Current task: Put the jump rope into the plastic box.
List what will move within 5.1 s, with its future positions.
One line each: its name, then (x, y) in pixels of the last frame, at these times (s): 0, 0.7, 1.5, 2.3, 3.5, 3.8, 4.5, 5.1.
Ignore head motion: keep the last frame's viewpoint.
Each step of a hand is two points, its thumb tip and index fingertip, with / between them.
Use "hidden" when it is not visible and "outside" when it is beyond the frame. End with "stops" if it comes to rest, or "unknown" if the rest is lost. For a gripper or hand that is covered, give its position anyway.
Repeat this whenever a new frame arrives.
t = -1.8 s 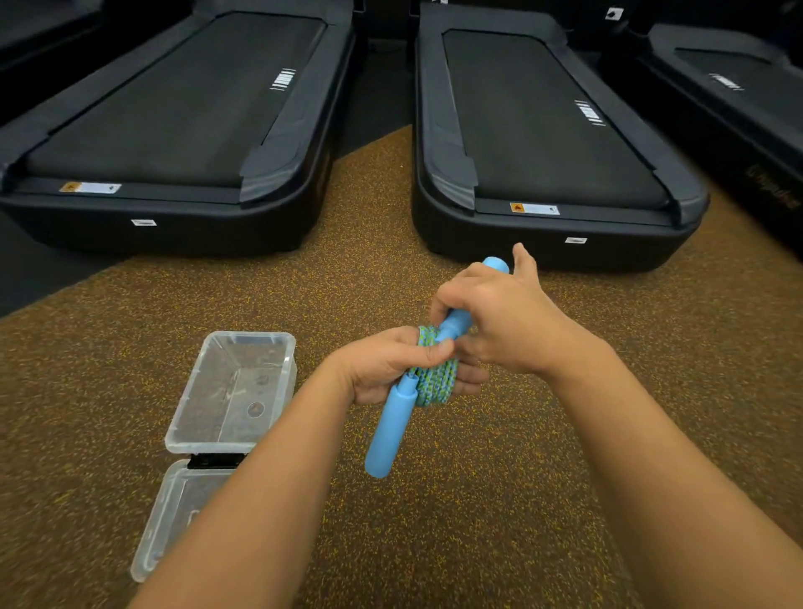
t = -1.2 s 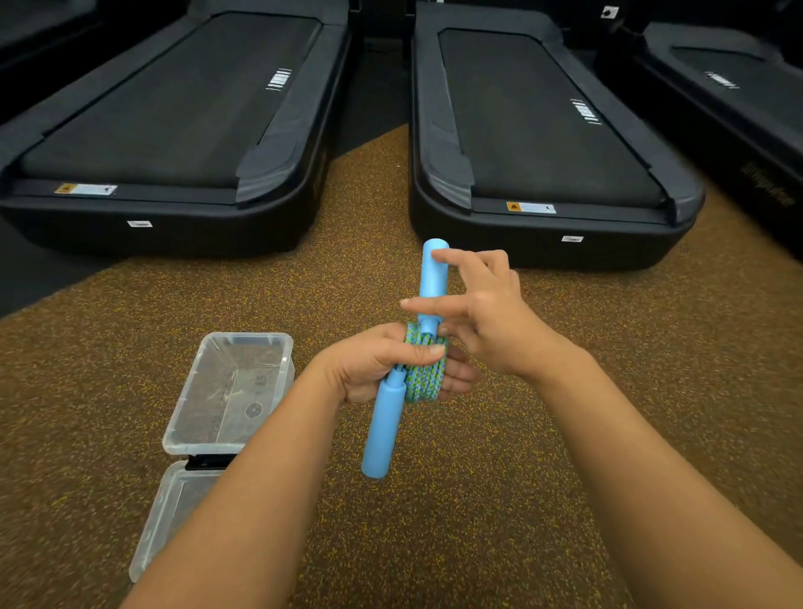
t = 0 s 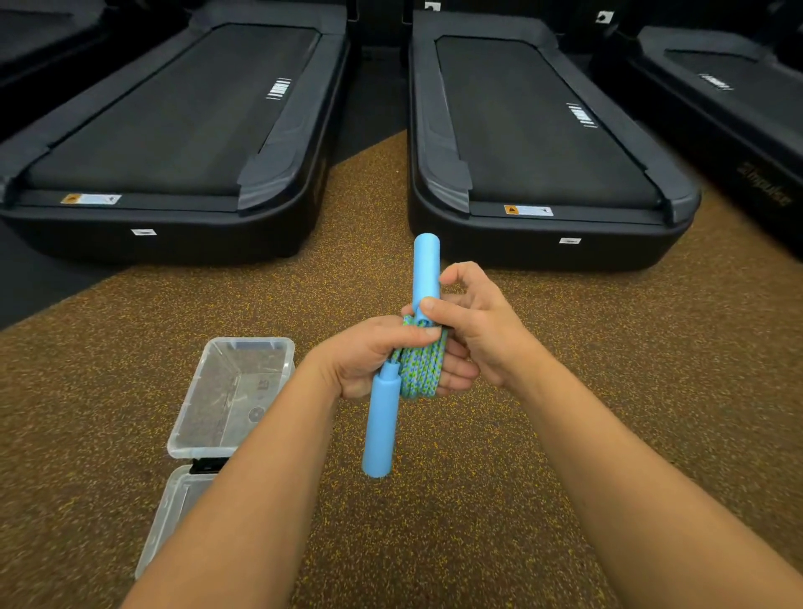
green jump rope with blue handles: (418, 359) (400, 362) (390, 377) (401, 356) (407, 330) (412, 324) (416, 322) (408, 328)
left hand: (445, 343)/(464, 359) (432, 337)/(455, 364) (418, 350)/(442, 366) (431, 348)/(439, 355) (436, 329)/(438, 327) (442, 329)/(444, 321) (432, 323)/(427, 318) (416, 322)/(421, 322)
right hand: (419, 306)/(437, 286) (405, 299)/(381, 329) (397, 296)/(387, 342) (402, 284)/(401, 329) (407, 252)/(406, 287) (416, 250)/(410, 279) (422, 254)/(409, 283) (418, 258)/(411, 252)

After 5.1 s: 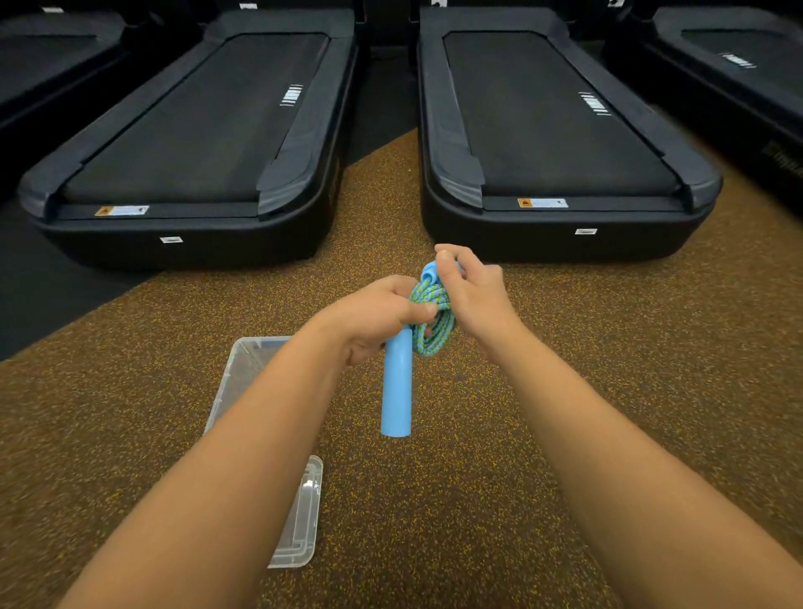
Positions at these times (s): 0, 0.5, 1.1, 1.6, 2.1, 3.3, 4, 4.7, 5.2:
green jump rope with blue handles: (427, 320) (420, 306) (426, 300) (429, 295) (432, 290) (427, 296) (376, 303) (262, 319) (261, 307)
left hand: (435, 314)/(440, 314) (429, 294)/(442, 292) (434, 299)/(442, 290) (449, 303)/(433, 292) (428, 320)/(429, 280) (449, 298)/(413, 269) (393, 295)/(365, 281) (275, 303)/(253, 296) (267, 293)/(248, 289)
right hand: (434, 253)/(427, 248) (411, 280)/(411, 241) (423, 273)/(415, 249) (431, 263)/(423, 252) (437, 255)/(426, 248) (435, 249)/(422, 246) (401, 236)/(376, 247) (278, 271)/(271, 272) (277, 278)/(275, 262)

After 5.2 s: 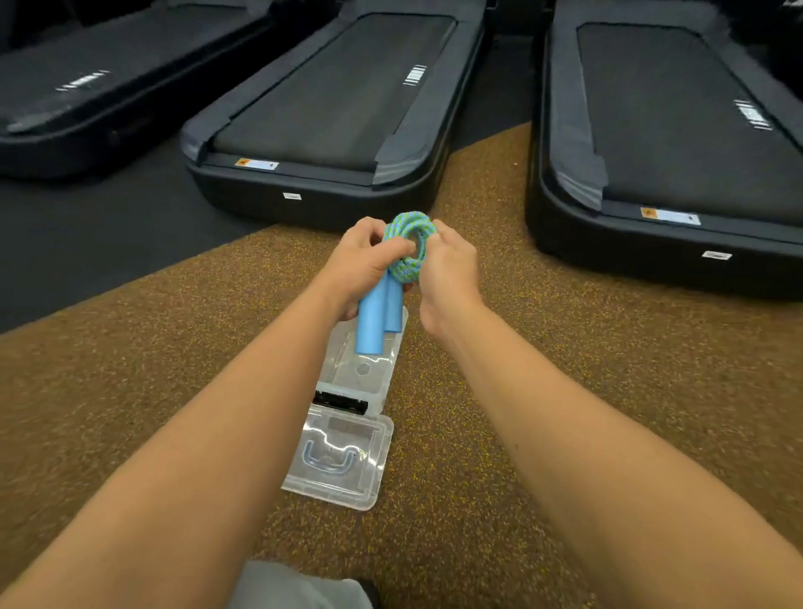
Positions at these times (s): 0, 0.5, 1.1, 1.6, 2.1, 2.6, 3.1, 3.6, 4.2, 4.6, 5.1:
green jump rope with blue handles: (401, 261) (384, 277) (355, 323) (354, 330) (361, 345) (363, 356) (365, 356) (364, 357) (364, 358) (361, 364) (359, 367)
left hand: (414, 249)/(398, 242) (395, 262)/(381, 259) (358, 307)/(352, 307) (356, 314)/(353, 316) (364, 332)/(364, 335) (364, 344)/(366, 347) (365, 340)/(364, 341) (363, 338)/(359, 336) (360, 345)/(361, 334) (366, 370)/(367, 336) (365, 361)/(362, 331)
right hand: (423, 237)/(416, 224) (398, 272)/(394, 252) (363, 320)/(375, 297) (360, 324)/(376, 307) (370, 336)/(386, 321) (368, 346)/(383, 341) (375, 343)/(381, 344) (365, 343)/(372, 348) (366, 347)/(372, 350) (366, 350)/(362, 351) (371, 346)/(387, 344)

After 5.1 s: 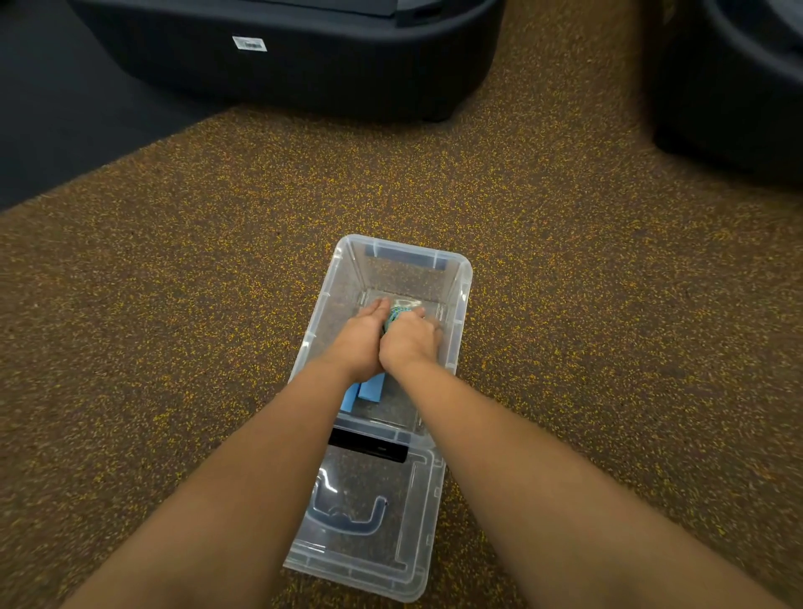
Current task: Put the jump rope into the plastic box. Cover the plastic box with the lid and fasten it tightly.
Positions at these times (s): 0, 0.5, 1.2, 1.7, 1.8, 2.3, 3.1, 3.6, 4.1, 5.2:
clear lid with black handle: (356, 509) (356, 509) (356, 509) (356, 509) (356, 509) (356, 509) (351, 508) (355, 531) (360, 574) (396, 363)
left hand: (395, 346)/(386, 293) (386, 347)/(377, 294) (329, 343)/(347, 315) (278, 398)/(300, 376) (267, 412)/(285, 389) (274, 443)/(266, 423) (291, 474)/(290, 464) (293, 481)/(288, 427) (277, 535)/(297, 466) (338, 425)/(350, 440)
right hand: (403, 322)/(428, 313) (391, 337)/(417, 315) (404, 328)/(396, 306) (448, 395)/(436, 374) (456, 415)/(457, 389) (445, 469)/(453, 464) (434, 494)/(436, 484) (456, 503)/(470, 446) (489, 512)/(477, 516) (517, 310)/(526, 324)

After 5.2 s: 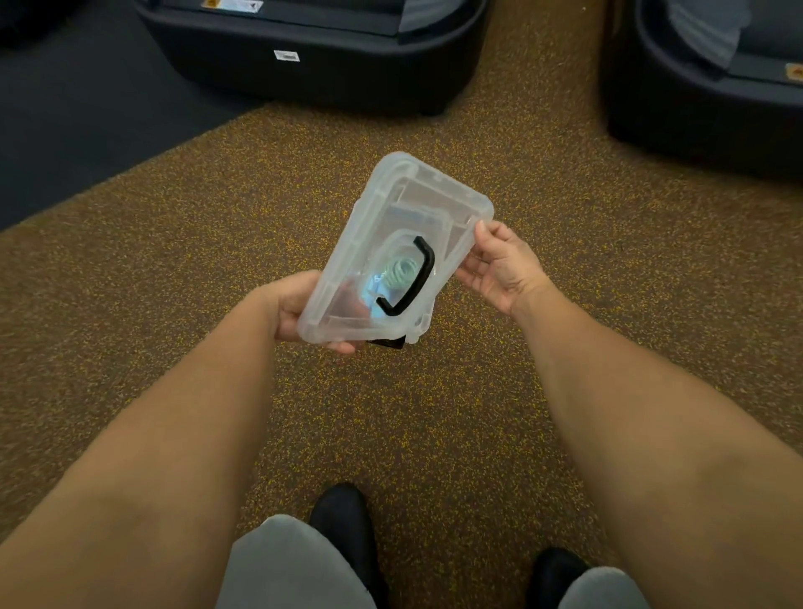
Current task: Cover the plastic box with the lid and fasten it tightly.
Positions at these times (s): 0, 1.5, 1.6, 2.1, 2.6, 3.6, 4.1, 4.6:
green jump rope with blue handles: (391, 281) (391, 281) (391, 281) (391, 281) (391, 281) (391, 281) (434, 302) (457, 320)
clear plastic box: (391, 272) (391, 272) (391, 272) (391, 272) (391, 272) (391, 272) (438, 296) (466, 316)
clear lid with black handle: (395, 251) (395, 249) (396, 250) (393, 255) (390, 262) (401, 274) (440, 292) (466, 313)
left hand: (361, 297)/(367, 314) (383, 252)/(353, 237) (376, 252)/(353, 237) (342, 251)/(339, 242) (335, 253)/(339, 249) (348, 260)/(350, 250) (384, 275)/(385, 267) (412, 292)/(412, 281)
right hand: (467, 227)/(471, 234) (439, 244)/(456, 213) (441, 244)/(460, 219) (436, 246)/(445, 232) (434, 247)/(440, 243) (441, 273)/(457, 258) (494, 259)/(496, 273) (532, 277)/(530, 300)

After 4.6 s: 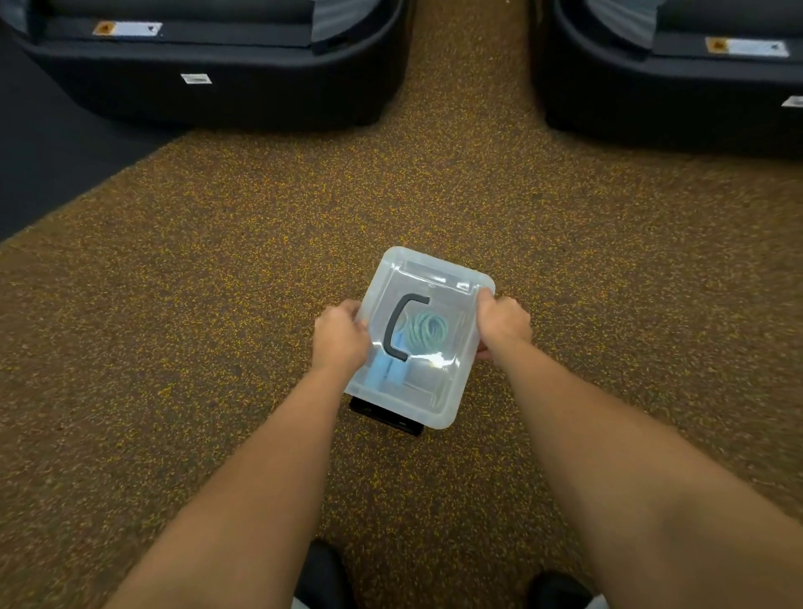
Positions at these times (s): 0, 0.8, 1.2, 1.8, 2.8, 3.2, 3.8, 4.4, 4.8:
green jump rope with blue handles: (413, 343) (410, 338) (410, 338) (411, 339) (410, 338) (410, 339) (409, 336) (415, 309) (424, 324)
clear plastic box: (415, 344) (414, 338) (414, 337) (413, 337) (412, 337) (409, 337) (408, 333) (415, 305) (423, 314)
clear lid with black handle: (419, 337) (415, 336) (415, 336) (415, 335) (414, 336) (412, 334) (408, 333) (414, 303) (422, 313)
left hand: (358, 321)/(358, 308) (363, 312)/(351, 348) (364, 313)/(361, 362) (362, 317)/(348, 351) (365, 322)/(335, 346) (387, 378)/(357, 372) (379, 387)/(346, 361) (350, 314)/(337, 306) (351, 313)/(324, 287)
right hand: (483, 288)/(487, 310) (466, 256)/(476, 272) (452, 257)/(454, 256) (452, 267)/(450, 249) (442, 265)/(439, 247) (444, 265)/(438, 250) (448, 266)/(445, 251) (486, 285)/(496, 281) (489, 304)/(509, 280)

